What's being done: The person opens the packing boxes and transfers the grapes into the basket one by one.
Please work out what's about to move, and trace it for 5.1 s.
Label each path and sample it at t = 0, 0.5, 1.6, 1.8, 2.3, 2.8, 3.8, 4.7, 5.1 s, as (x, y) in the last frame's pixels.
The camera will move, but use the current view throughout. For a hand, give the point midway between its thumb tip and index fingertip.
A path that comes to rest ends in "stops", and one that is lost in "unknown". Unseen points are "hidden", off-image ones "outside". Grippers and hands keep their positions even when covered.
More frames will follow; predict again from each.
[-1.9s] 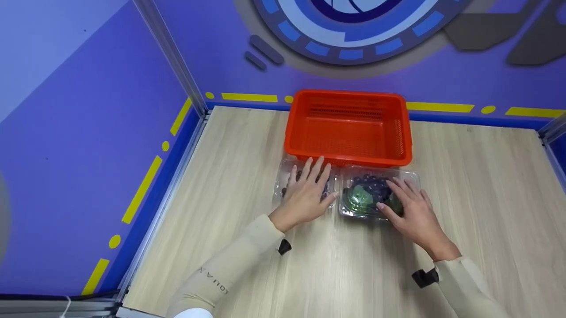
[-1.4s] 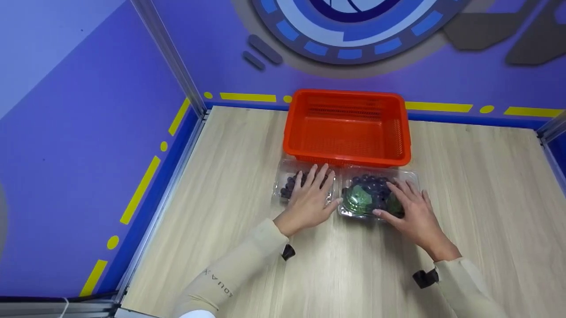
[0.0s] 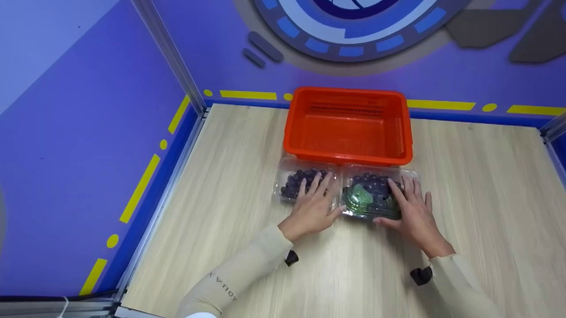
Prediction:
left hand: (344, 197) (345, 199) (348, 208) (348, 210) (348, 212) (346, 212) (345, 219) stops

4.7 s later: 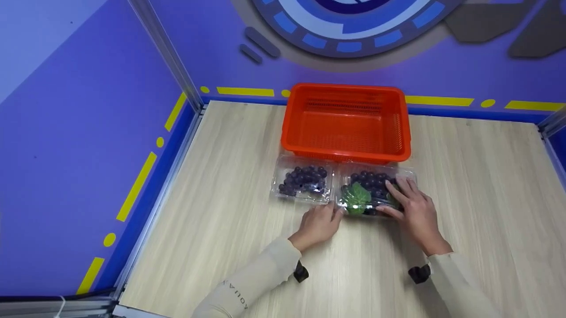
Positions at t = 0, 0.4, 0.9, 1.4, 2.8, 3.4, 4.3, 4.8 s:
left hand: (342, 216) (346, 217) (346, 215) (346, 216) (348, 207) (349, 201) (351, 193) (350, 193)
right hand: (386, 199) (387, 199) (387, 198) (387, 193) (391, 192) (423, 190) (400, 203) (381, 196)

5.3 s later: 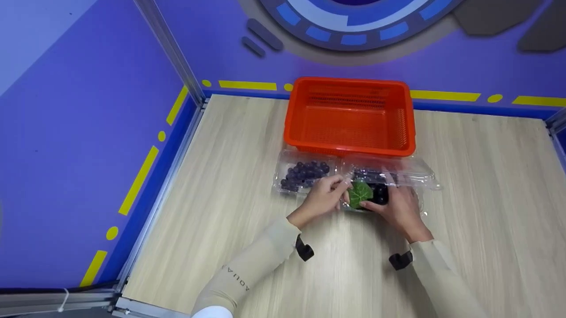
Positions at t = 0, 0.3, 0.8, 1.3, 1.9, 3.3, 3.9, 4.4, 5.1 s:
dark grape bunch with green leaves: (376, 190) (376, 190) (376, 190) (375, 190) (376, 190) (377, 193) (381, 195) (383, 202) (382, 221)
left hand: (354, 188) (355, 189) (355, 190) (357, 190) (355, 186) (354, 182) (355, 175) stops
right hand: (374, 188) (374, 189) (374, 190) (378, 185) (382, 185) (389, 194) (396, 198) (399, 205) (401, 217)

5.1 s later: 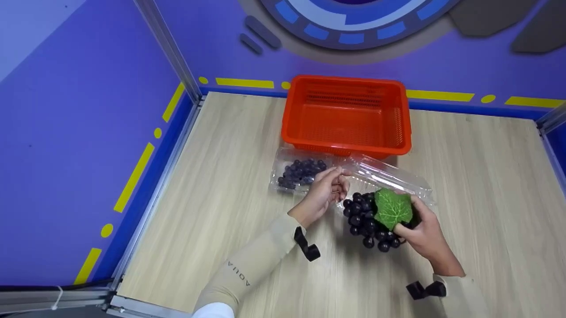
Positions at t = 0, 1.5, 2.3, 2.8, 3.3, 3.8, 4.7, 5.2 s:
dark grape bunch with green leaves: (378, 218) (398, 186) (396, 138) (396, 109) (383, 115) (349, 130) stops
left hand: (350, 175) (346, 198) (344, 210) (345, 210) (346, 209) (345, 207) (343, 209) (341, 210)
right hand: (397, 214) (423, 181) (417, 133) (417, 109) (401, 114) (388, 120) (406, 157) (423, 166)

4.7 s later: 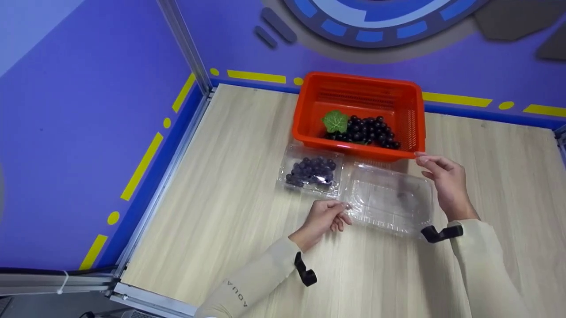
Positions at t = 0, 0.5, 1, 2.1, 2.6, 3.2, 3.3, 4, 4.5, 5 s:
large clear plastic clamshell box: (390, 199) (392, 201) (391, 201) (390, 197) (390, 191) (393, 188) stops
left hand: (351, 211) (349, 212) (351, 215) (354, 217) (357, 213) (343, 204) (342, 204) (338, 199) (337, 190) (336, 186)
right hand: (419, 161) (437, 172) (441, 192) (437, 222) (426, 228) (430, 223) (431, 222) (395, 227) (373, 225) (360, 218)

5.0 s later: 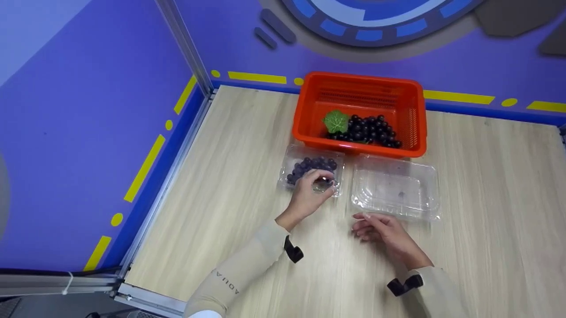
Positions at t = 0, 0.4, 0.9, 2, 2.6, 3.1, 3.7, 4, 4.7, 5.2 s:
right hand: (361, 218) (358, 212) (350, 213) (340, 206) (335, 204) stops

